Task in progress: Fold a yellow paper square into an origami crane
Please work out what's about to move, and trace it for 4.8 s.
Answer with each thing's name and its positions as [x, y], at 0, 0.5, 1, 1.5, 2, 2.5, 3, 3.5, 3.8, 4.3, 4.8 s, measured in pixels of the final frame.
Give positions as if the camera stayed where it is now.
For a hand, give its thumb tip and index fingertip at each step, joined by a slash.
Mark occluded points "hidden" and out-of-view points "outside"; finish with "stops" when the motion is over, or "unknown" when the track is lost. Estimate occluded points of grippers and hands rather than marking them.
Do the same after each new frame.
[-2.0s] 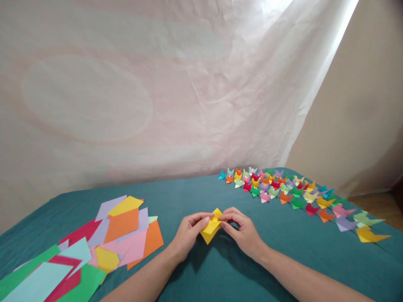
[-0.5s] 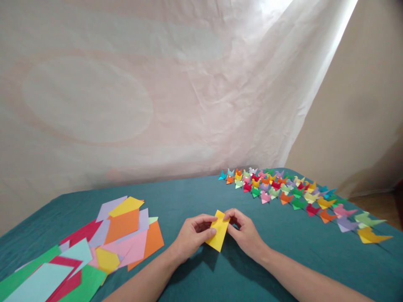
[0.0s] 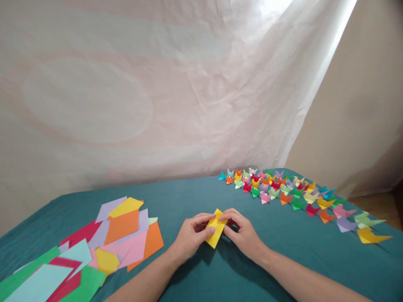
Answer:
left hand: [216, 230]/[218, 218] [216, 228]/[218, 219] [217, 233]/[218, 220] [218, 236]/[219, 221] [220, 237]/[222, 222] [219, 232]/[221, 225] [215, 227]/[217, 229] [213, 223]/[214, 226] [213, 222]/[213, 224] [213, 222]/[213, 219] [215, 226]/[215, 224]

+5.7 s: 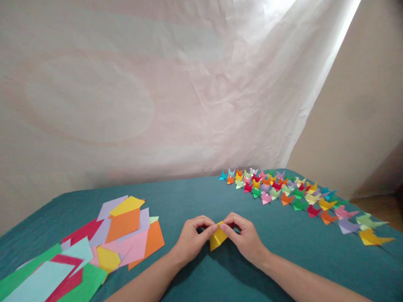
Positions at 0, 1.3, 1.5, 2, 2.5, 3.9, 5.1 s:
folded yellow origami paper: [218, 237] [220, 234] [220, 235] [213, 229] [215, 231] [220, 222] [217, 224]
left hand: [217, 227]/[218, 233] [217, 228]/[218, 235] [217, 228]/[217, 237] [212, 221]/[213, 229] [218, 226]/[215, 233] [218, 230]/[223, 218] [218, 229]/[220, 227]

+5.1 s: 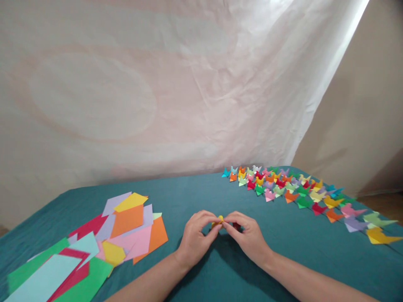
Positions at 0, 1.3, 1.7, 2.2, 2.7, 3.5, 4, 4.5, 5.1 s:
folded yellow origami paper: [220, 221] [220, 220] [221, 222] [220, 222] [221, 225] [222, 226] [222, 226] [223, 232] [223, 234]
left hand: [221, 225]/[223, 223] [221, 227]/[223, 224] [221, 226]/[224, 224] [222, 226]/[224, 225] [221, 227]/[223, 230] [222, 230]/[220, 233] [222, 231]/[218, 224] [219, 225]/[221, 223] [219, 226]/[221, 228]
right hand: [225, 224]/[222, 227] [225, 225]/[219, 225] [225, 224]/[218, 223] [225, 224]/[220, 226] [226, 222]/[223, 226] [224, 222]/[221, 225] [224, 220]/[222, 224] [223, 222]/[223, 218] [225, 226]/[222, 228]

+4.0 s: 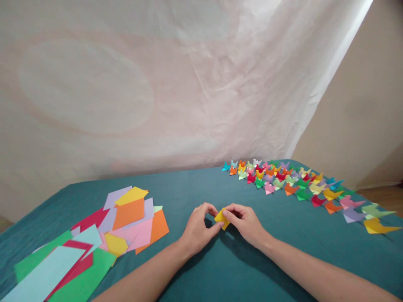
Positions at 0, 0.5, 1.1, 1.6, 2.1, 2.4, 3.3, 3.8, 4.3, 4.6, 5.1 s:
folded yellow origami paper: [222, 218] [222, 223] [222, 225] [221, 226] [223, 225] stops
left hand: [221, 223]/[217, 216] [219, 218]/[220, 215] [219, 218]/[221, 220] [213, 225]/[224, 220] [220, 224]/[221, 225] [220, 225]/[221, 228] [221, 232]/[226, 228] [214, 233]/[227, 227] [216, 233]/[228, 224] [217, 232]/[229, 222] [220, 232]/[228, 219]
right hand: [224, 212]/[221, 216] [223, 214]/[222, 211] [224, 218]/[222, 220] [225, 218]/[222, 220] [224, 218]/[222, 220] [224, 219]/[222, 220] [226, 219]/[222, 221] stops

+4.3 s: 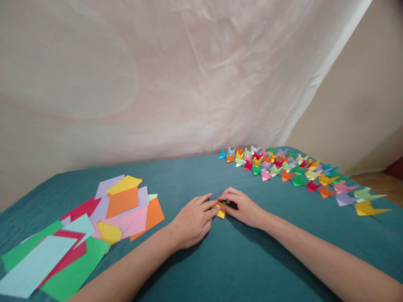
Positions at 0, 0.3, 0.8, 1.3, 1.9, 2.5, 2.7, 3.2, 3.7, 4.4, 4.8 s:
left hand: [211, 220]/[223, 210] [212, 219]/[224, 209] [215, 219]/[224, 206] [213, 218]/[224, 206] [213, 220]/[224, 206] [217, 232]/[223, 206] [217, 234]/[223, 207] [219, 224]/[223, 206] [220, 223]/[220, 204] [216, 216]/[217, 206] [212, 211]/[216, 207]
right hand: [222, 208]/[216, 203] [224, 207]/[221, 202] [224, 206]/[221, 205] [225, 210]/[218, 212] [235, 213]/[219, 219] [239, 212]/[222, 220] [239, 200]/[223, 203] [234, 206]/[222, 208] [228, 207]/[219, 203] [226, 208]/[220, 209] [225, 212]/[220, 214]

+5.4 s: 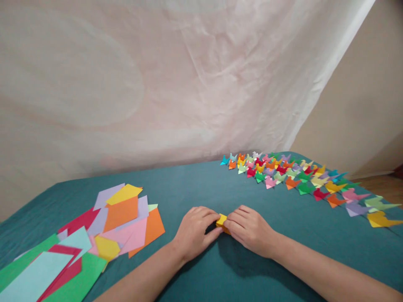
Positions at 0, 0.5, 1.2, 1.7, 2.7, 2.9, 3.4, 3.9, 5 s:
left hand: [222, 230]/[224, 221] [220, 227]/[224, 225] [220, 232]/[227, 228] [225, 241]/[230, 226] [222, 232]/[230, 226] [223, 232]/[228, 225] [225, 235]/[228, 223] [227, 238]/[227, 226] [227, 240]/[232, 223]
right hand: [226, 228]/[226, 229] [229, 228]/[225, 228] [239, 220]/[231, 223] [243, 217]/[228, 220] [236, 218]/[231, 219] [236, 219]/[236, 222] [231, 225]/[236, 229] [234, 221]/[236, 228] [234, 223]/[234, 222]

